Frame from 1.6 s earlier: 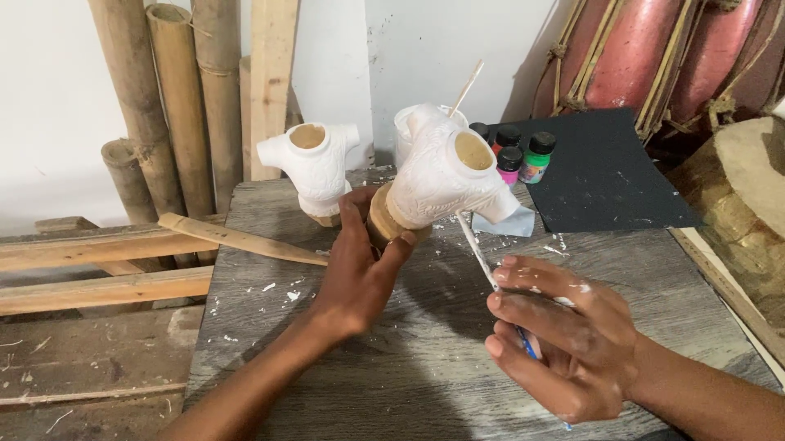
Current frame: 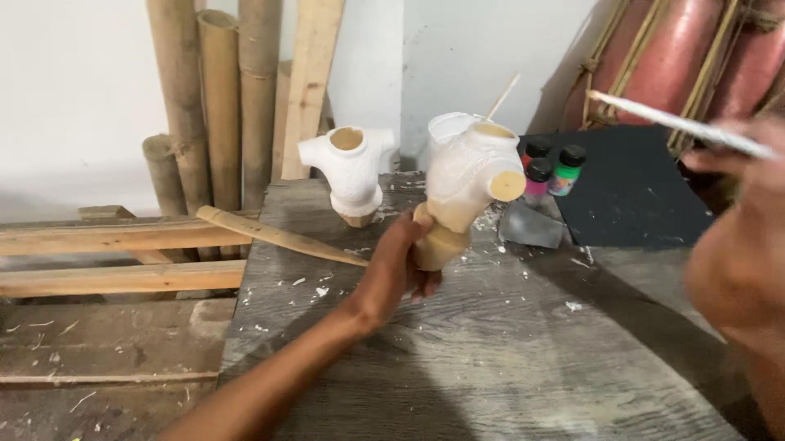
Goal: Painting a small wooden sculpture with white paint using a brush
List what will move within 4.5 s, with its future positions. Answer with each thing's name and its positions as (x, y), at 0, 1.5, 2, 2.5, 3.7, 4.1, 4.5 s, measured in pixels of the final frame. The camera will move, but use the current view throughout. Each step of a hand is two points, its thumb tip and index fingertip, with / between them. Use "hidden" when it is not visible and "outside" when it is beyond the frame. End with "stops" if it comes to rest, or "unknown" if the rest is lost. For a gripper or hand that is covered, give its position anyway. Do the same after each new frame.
partly painted wooden torso sculpture: (464, 190) (412, 167) (395, 164) (421, 177) (459, 204) (470, 215) (471, 218)
thin blue-handled paintbrush: (699, 129) (482, 85) (521, 101) (562, 106) (634, 190) (638, 205) (634, 223)
left hand: (421, 221)/(437, 233) (388, 204)/(438, 219) (383, 201)/(429, 215) (399, 205)/(444, 224) (420, 218)/(445, 260) (428, 227)/(448, 268) (428, 230)/(449, 274)
right hand: (781, 166)/(731, 149) (487, 105)/(466, 111) (559, 73)/(551, 79) (576, 92)/(589, 90) (637, 183)/(689, 189) (625, 201)/(673, 205) (626, 223)/(714, 226)

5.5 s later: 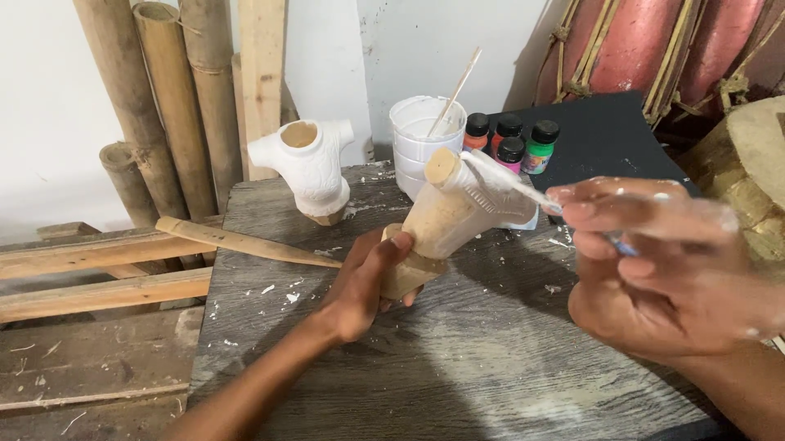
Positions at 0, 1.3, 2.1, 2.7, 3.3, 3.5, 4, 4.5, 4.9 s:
thin blue-handled paintbrush: (595, 229) (545, 266) (525, 281) (506, 279) (497, 287) (504, 282) (501, 287) (500, 284) (493, 294)
right hand: (589, 228)/(625, 279) (538, 314)/(552, 325) (531, 326)/(543, 332) (507, 320)/(504, 317) (489, 331)/(487, 323) (496, 327)/(502, 325) (501, 334)/(496, 327) (488, 323)/(484, 289) (488, 334)/(486, 332)

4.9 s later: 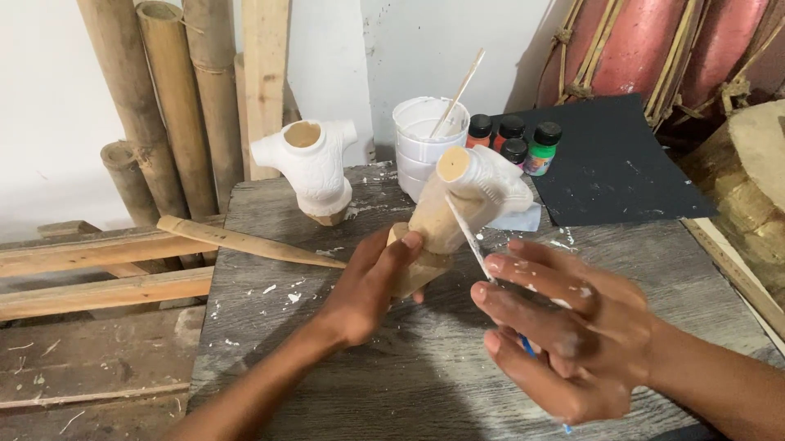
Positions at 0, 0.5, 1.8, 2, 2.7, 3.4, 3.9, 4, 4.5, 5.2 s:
thin blue-handled paintbrush: (498, 294) (504, 290) (527, 281) (497, 295) (507, 296) (527, 279) (553, 261) (543, 273) (563, 261) (527, 283)
right hand: (493, 335)/(491, 333) (491, 328)/(491, 322) (519, 316)/(522, 337) (488, 337)/(485, 323) (504, 331)/(512, 333) (527, 302)/(521, 296) (546, 299)/(550, 301) (538, 317)/(540, 315) (560, 306)/(563, 301) (527, 321)/(527, 320)

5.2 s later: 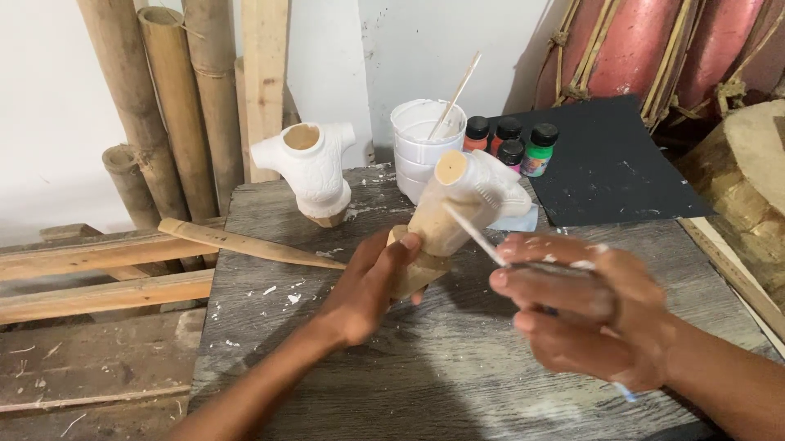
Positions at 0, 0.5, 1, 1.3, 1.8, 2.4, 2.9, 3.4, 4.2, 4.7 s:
partly painted wooden torso sculpture: (451, 216) (452, 215) (449, 219) (452, 222) (448, 214) (445, 209) (442, 207) (437, 202) (367, 178) (358, 173)
thin blue-handled paintbrush: (522, 282) (548, 274) (555, 279) (563, 262) (510, 297) (534, 277) (552, 261) (543, 256) (605, 128) (455, 91)
left hand: (412, 235)/(429, 271) (412, 232)/(435, 273) (413, 237)/(431, 266) (416, 239)/(433, 266) (407, 232)/(436, 268) (406, 229)/(422, 266) (405, 228)/(426, 264) (398, 223)/(416, 264) (333, 222)/(393, 240) (327, 216)/(380, 233)
right hand: (523, 319)/(523, 318) (538, 302)/(548, 310) (554, 311)/(562, 316) (560, 310)/(561, 304) (510, 330)/(516, 326) (533, 318)/(533, 312) (537, 299)/(544, 296) (532, 283)/(531, 303) (605, 119)/(615, 117) (445, 105)/(457, 95)

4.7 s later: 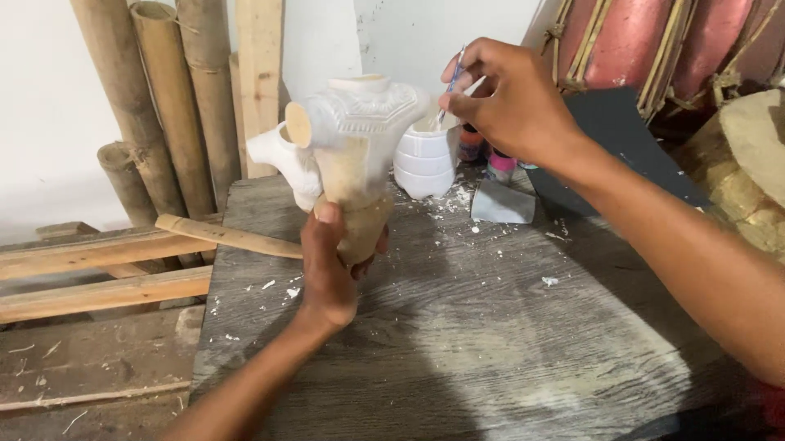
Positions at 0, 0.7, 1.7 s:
thin blue-handled paintbrush: (451, 83) hidden (513, 85)
right hand: (442, 98)/(453, 87) (443, 119)/(457, 150) (538, 68)/(536, 69)

